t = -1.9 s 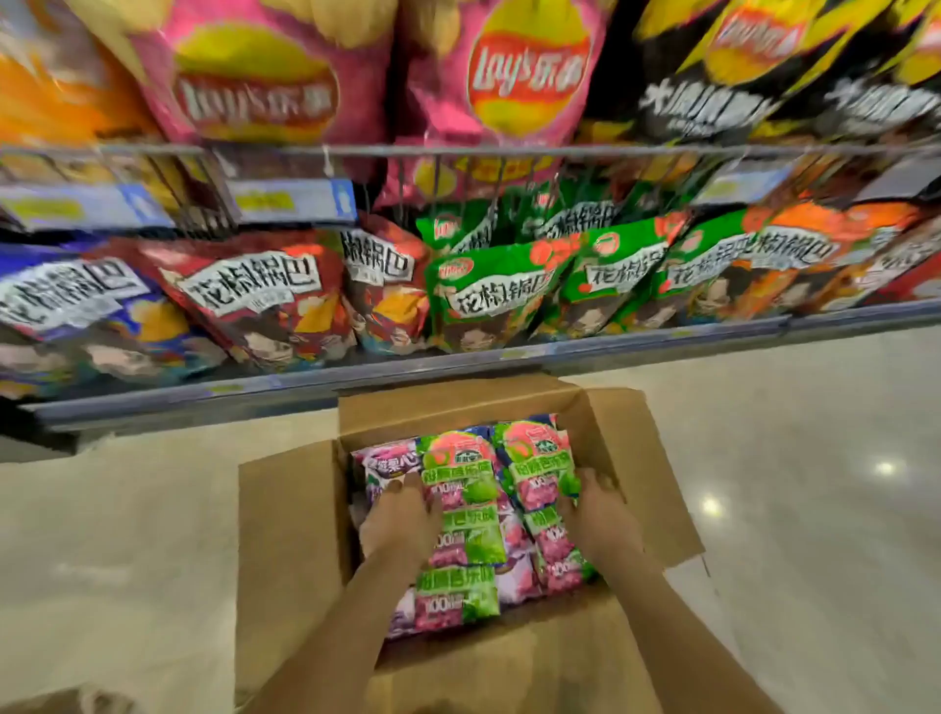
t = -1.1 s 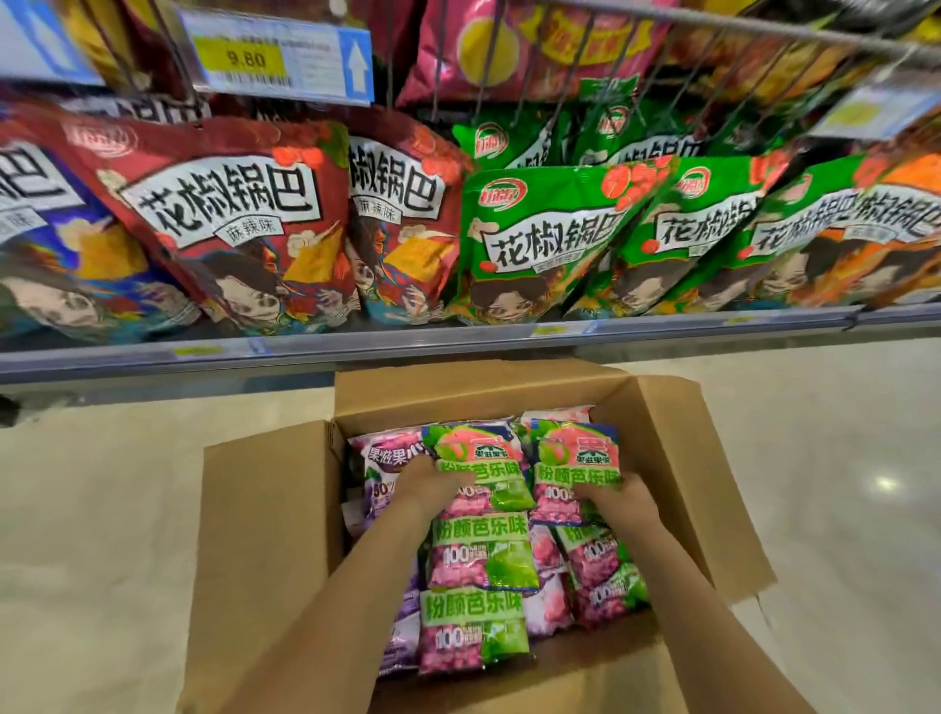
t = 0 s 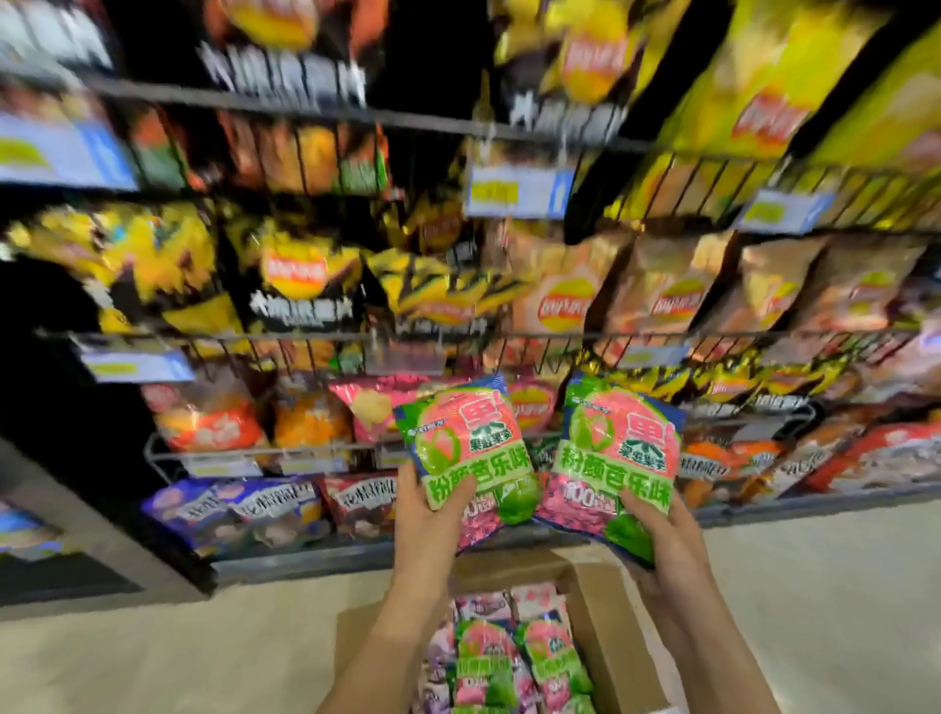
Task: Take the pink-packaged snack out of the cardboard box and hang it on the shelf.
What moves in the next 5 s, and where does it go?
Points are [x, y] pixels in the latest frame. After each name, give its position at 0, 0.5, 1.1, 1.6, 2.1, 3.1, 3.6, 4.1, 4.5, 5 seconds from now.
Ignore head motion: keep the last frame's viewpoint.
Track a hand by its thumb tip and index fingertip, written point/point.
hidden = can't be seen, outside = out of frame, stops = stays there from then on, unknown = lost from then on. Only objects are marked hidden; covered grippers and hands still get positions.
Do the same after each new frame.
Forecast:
pink and green guava candy bag: [470, 461] outside hidden hidden hidden hidden hidden hidden hidden hidden
pink and green guava candy bag: [612, 467] outside hidden hidden hidden hidden hidden hidden hidden hidden
right hand: [616, 488]/[619, 466] outside unknown

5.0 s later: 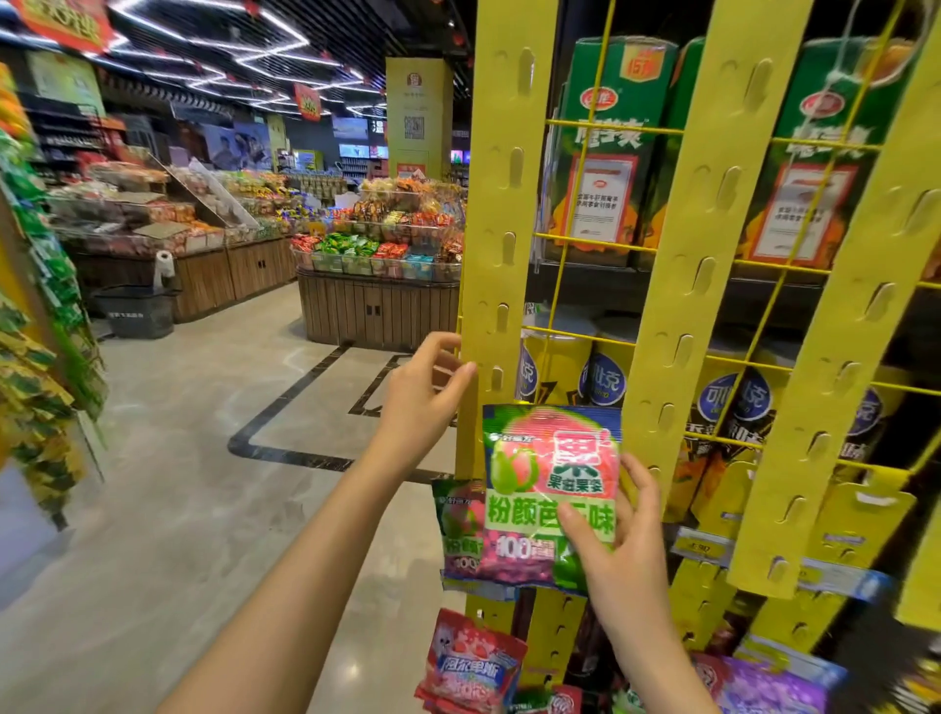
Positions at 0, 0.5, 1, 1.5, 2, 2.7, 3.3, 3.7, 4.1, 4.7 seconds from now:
pink and green guava candy bag: [550, 496] [497, 489] [493, 505] [466, 496] stops
left hand: [473, 359]/[469, 343] [473, 326]/[474, 319] [469, 332]/[469, 327] [482, 363]/[480, 340] [902, 572]/[863, 536] outside outside outside outside outside
right hand: [555, 502]/[600, 450] [497, 489]/[538, 430] [495, 505]/[530, 451] [538, 507]/[555, 462] outside unknown

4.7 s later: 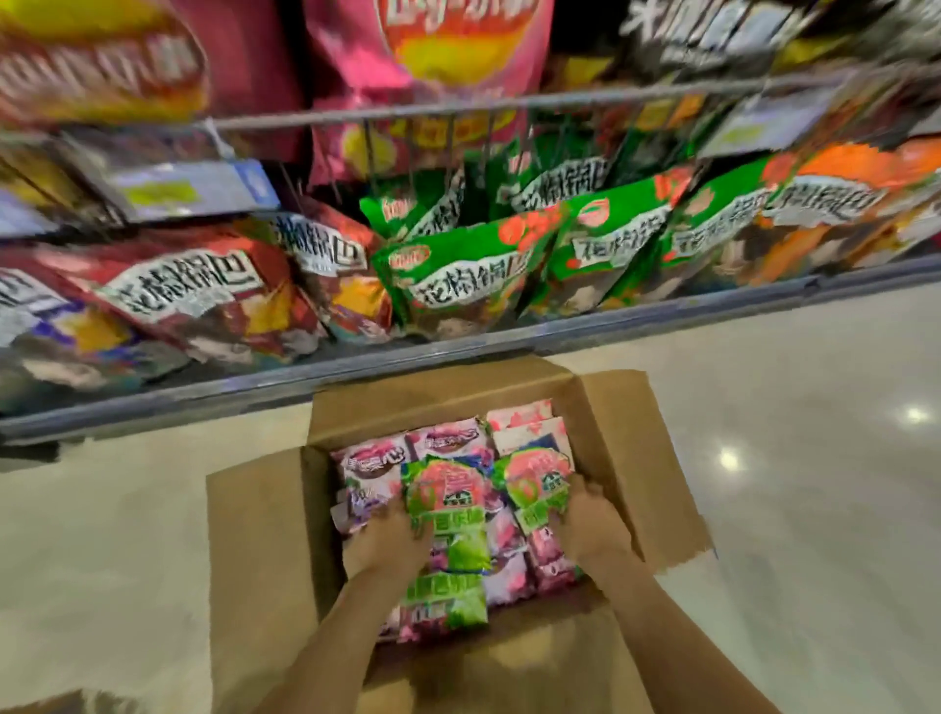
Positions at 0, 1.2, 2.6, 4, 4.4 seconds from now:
pink and green guava candy bag: [447, 514] [396, 487] hidden hidden hidden
pink and green guava candy bag: [535, 493] [622, 470] hidden hidden hidden
left hand: [428, 513]/[397, 498] [398, 488]/[349, 471] unknown
right hand: [548, 507]/[571, 474] [633, 469]/[659, 424] unknown

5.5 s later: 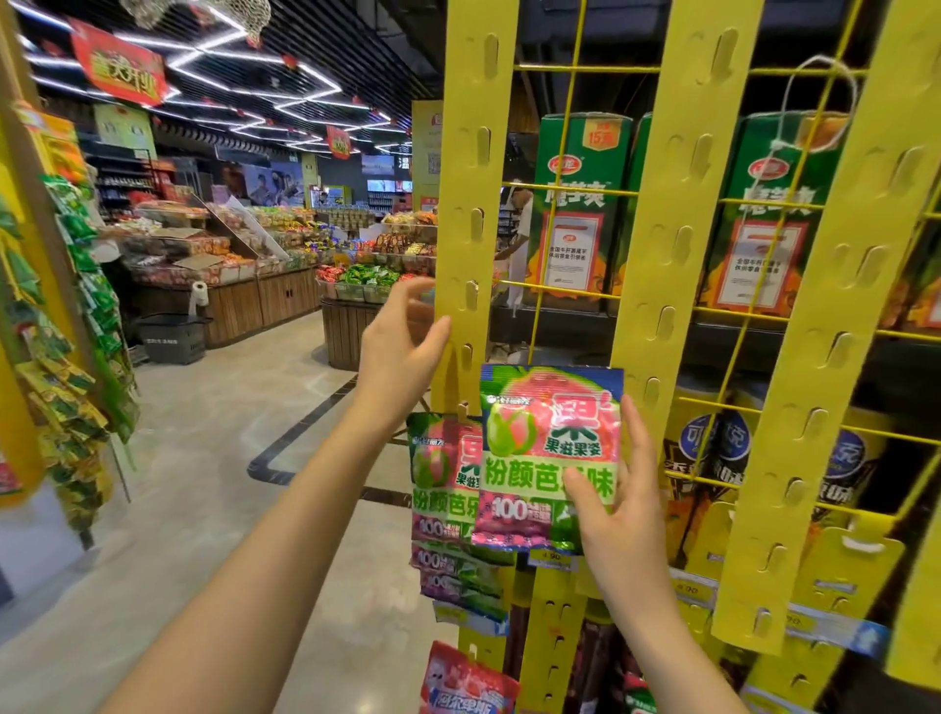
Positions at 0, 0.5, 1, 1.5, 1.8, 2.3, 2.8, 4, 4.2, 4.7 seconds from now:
pink and green guava candy bag: [548, 458] [480, 408] [473, 433] [465, 443] stops
left hand: [448, 311]/[439, 282] [464, 265]/[454, 242] [455, 271]/[445, 236] [504, 321]/[504, 308] [698, 439]/[692, 432] outside outside outside outside outside
right hand: [566, 466]/[613, 398] [495, 411]/[538, 348] [492, 431]/[527, 377] [564, 425]/[580, 396] [821, 510]/[836, 481] outside outside outside outside outside

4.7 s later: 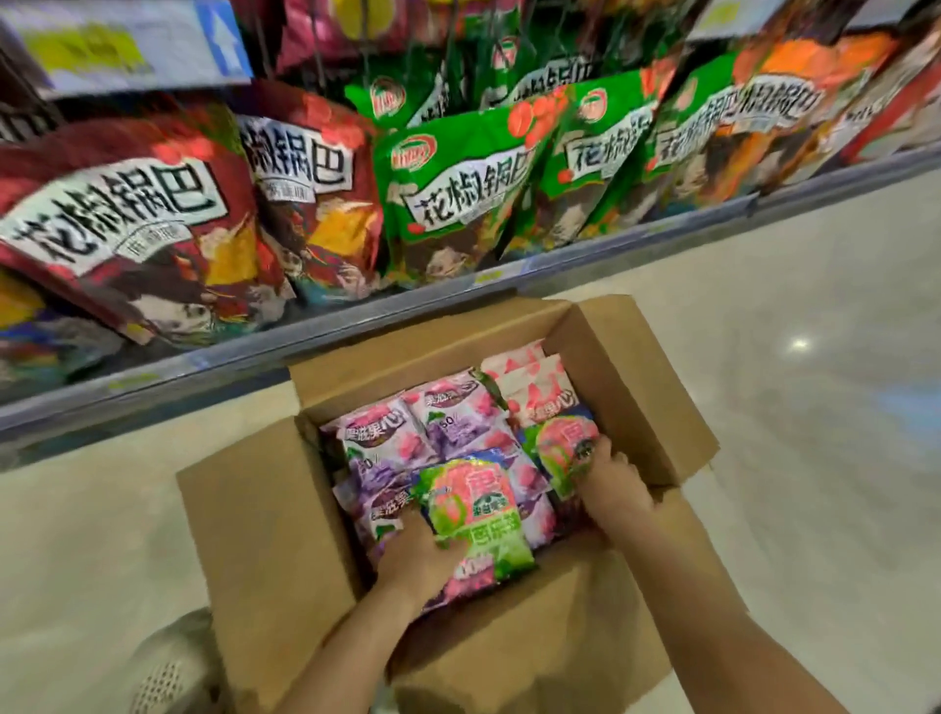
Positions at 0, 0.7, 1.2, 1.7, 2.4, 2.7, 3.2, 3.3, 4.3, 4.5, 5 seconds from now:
pink and green guava candy bag: [475, 521] [463, 497] [450, 428] hidden hidden hidden hidden hidden hidden hidden hidden
pink and green guava candy bag: [566, 449] [564, 456] [589, 407] hidden hidden hidden hidden hidden hidden hidden hidden
left hand: [466, 535]/[423, 522] [459, 510]/[450, 476] [451, 439]/[412, 399] unknown
right hand: [581, 473]/[606, 440] [570, 467]/[596, 457] [599, 417]/[599, 403] unknown

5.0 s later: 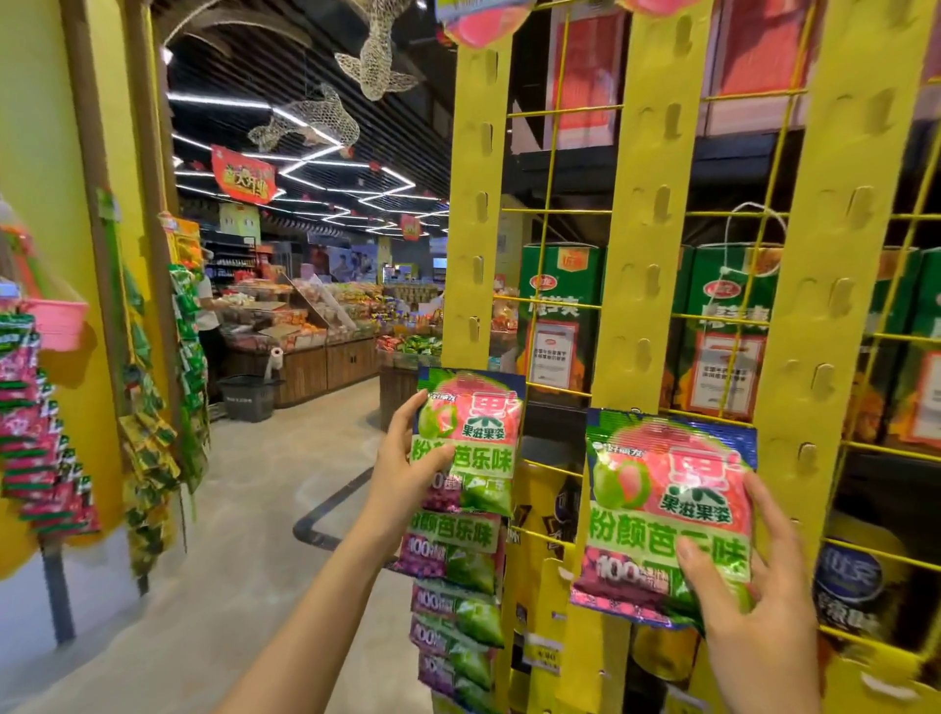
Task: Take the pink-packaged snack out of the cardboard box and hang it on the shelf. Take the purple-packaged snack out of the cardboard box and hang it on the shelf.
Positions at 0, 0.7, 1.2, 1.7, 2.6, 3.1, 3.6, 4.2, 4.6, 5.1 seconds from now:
pink and green guava candy bag: [466, 442] [448, 466] [435, 500] [435, 500] [435, 500] [435, 500] hidden hidden hidden hidden
pink and green guava candy bag: [665, 520] [630, 495] [523, 399] [476, 384] [453, 411] [453, 411] hidden hidden hidden hidden
left hand: [457, 440]/[436, 390] [446, 421]/[424, 382] [446, 270]/[445, 255] [453, 268]/[452, 258] [446, 281]/[444, 257] [731, 493]/[723, 469] outside unknown
right hand: [675, 536]/[739, 469] [651, 505]/[698, 443] [534, 409]/[579, 337] [489, 393]/[532, 337] [516, 402]/[543, 363] [937, 538]/outside outside unknown

